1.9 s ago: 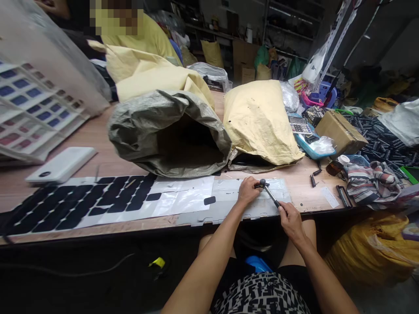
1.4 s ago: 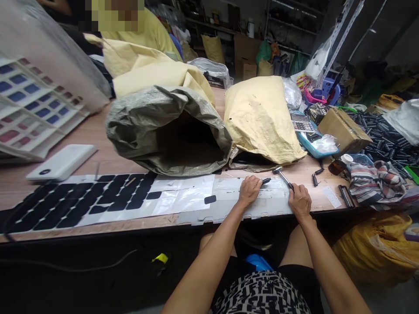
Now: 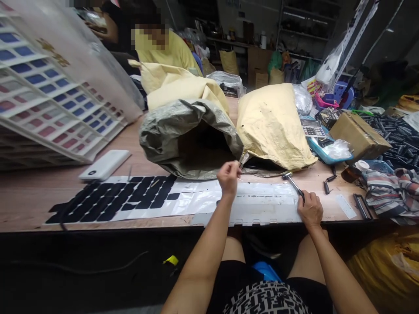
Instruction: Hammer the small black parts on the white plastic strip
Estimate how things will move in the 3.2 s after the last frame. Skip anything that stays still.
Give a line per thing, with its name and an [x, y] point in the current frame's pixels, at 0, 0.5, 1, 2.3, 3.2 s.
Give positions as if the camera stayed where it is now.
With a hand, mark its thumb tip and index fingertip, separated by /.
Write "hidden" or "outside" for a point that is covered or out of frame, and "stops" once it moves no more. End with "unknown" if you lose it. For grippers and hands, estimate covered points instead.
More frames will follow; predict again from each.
small metal hammer: [295, 185] [295, 185] [295, 185] [297, 188] [283, 199]
right hand: [302, 197]/[303, 192] [302, 197]/[303, 192] [302, 196]/[303, 191] [303, 198]/[301, 195] [293, 209]/[289, 206]

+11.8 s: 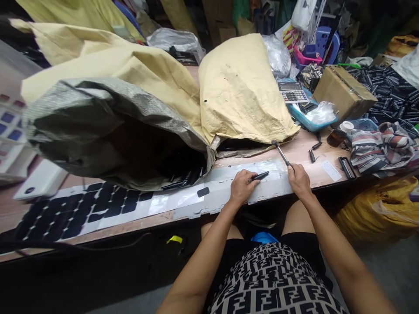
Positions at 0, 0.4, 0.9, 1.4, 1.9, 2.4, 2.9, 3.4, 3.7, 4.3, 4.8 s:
small metal hammer: [283, 156] [277, 180] [274, 184] [274, 173] [282, 158] [281, 159] [281, 158] [281, 156] [281, 157] [285, 161] [278, 181]
small black part: hidden hidden hidden hidden hidden hidden hidden [177, 181] [193, 184] [260, 175] [261, 172]
left hand: [257, 179]/[258, 175] [257, 177]/[257, 174] [256, 176]/[258, 173] [256, 176]/[258, 172] [252, 173]/[256, 172] [266, 221]/[269, 214] [181, 182]/[185, 168] [179, 184]/[177, 179] [199, 186]/[194, 180] [259, 179]/[259, 173] [257, 174]/[259, 171]
right hand: [290, 168]/[287, 168] [286, 195]/[283, 186] [282, 195]/[279, 188] [284, 184]/[282, 177] [289, 169]/[289, 161] [289, 169]/[290, 162] [290, 168]/[290, 161] [290, 168]/[291, 160] [289, 167]/[291, 160] [292, 173]/[290, 166] [287, 194]/[283, 186]

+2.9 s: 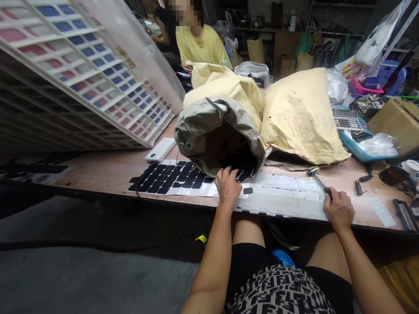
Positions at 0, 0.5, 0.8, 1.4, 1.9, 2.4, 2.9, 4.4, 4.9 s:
small metal hammer: [321, 182] [321, 181] [321, 182] [327, 187] [318, 206] [311, 203] [320, 188] stops
small black part: hidden [231, 179] [246, 185] [297, 194] [299, 191] [297, 191] [300, 190] hidden hidden
small black part: hidden hidden hidden hidden hidden hidden hidden [239, 177] [298, 198]
left hand: [235, 181]/[240, 170] [231, 181]/[232, 177] [250, 188]/[247, 182] [295, 197]/[297, 192] [295, 192]/[297, 189] [295, 192]/[297, 190] [295, 191]/[297, 189] [243, 176]/[239, 176] [298, 202]/[298, 197]
right hand: [329, 196]/[331, 188] [329, 196]/[331, 188] [329, 195]/[331, 188] [333, 202]/[331, 194] [326, 222]/[322, 213] [320, 221]/[315, 211] [329, 201]/[328, 194] stops

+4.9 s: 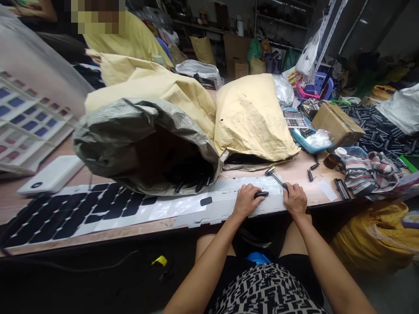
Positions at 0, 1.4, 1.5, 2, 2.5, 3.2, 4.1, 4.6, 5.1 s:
small metal hammer: [278, 180] [275, 196] [278, 188] [274, 176] [275, 176] [276, 175] [283, 181] [277, 200] [276, 193]
left hand: [262, 197]/[261, 192] [261, 195]/[262, 191] [261, 196]/[261, 191] [263, 201]/[265, 199] [274, 235]/[276, 225] [207, 174]/[205, 175] [261, 194]/[263, 190] stops
right hand: [286, 189]/[287, 183] [284, 208]/[281, 201] [286, 199]/[284, 194] [283, 186]/[284, 181] [283, 186]/[284, 180] [284, 186]/[284, 181] [289, 192]/[287, 188] [286, 212]/[282, 206] [285, 204]/[282, 199]

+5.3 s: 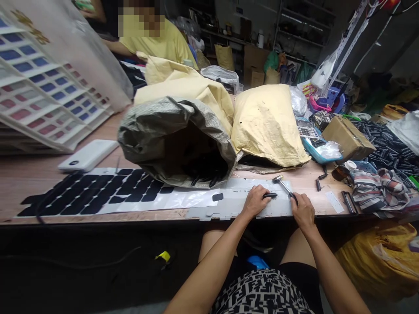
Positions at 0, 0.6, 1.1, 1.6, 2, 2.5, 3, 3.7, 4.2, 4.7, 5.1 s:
small metal hammer: [285, 188] [284, 181] [284, 182] [284, 181] [284, 182] [285, 183] [284, 205] [286, 190] [286, 182] stops
small black part: [270, 194] [283, 242] hidden hidden hidden hidden hidden hidden hidden hidden hidden
small black part: hidden hidden hidden hidden [264, 194] [271, 196] [270, 194] [272, 194] [273, 192] [277, 246] hidden
left hand: [269, 198]/[270, 195] [281, 243]/[282, 240] [273, 236]/[271, 238] [216, 182]/[212, 183] [259, 196]/[257, 193] [268, 197]/[267, 195] [268, 196]/[268, 194] [269, 196]/[268, 194] [269, 193]/[268, 196] [274, 247]/[271, 251] [275, 241]/[278, 239]
right hand: [293, 198]/[293, 193] [291, 192]/[292, 187] [291, 193]/[292, 187] [291, 193]/[292, 188] [290, 193]/[291, 188] [293, 195]/[291, 190] [294, 218]/[288, 212] [294, 202]/[292, 197] [293, 192]/[293, 188] stops

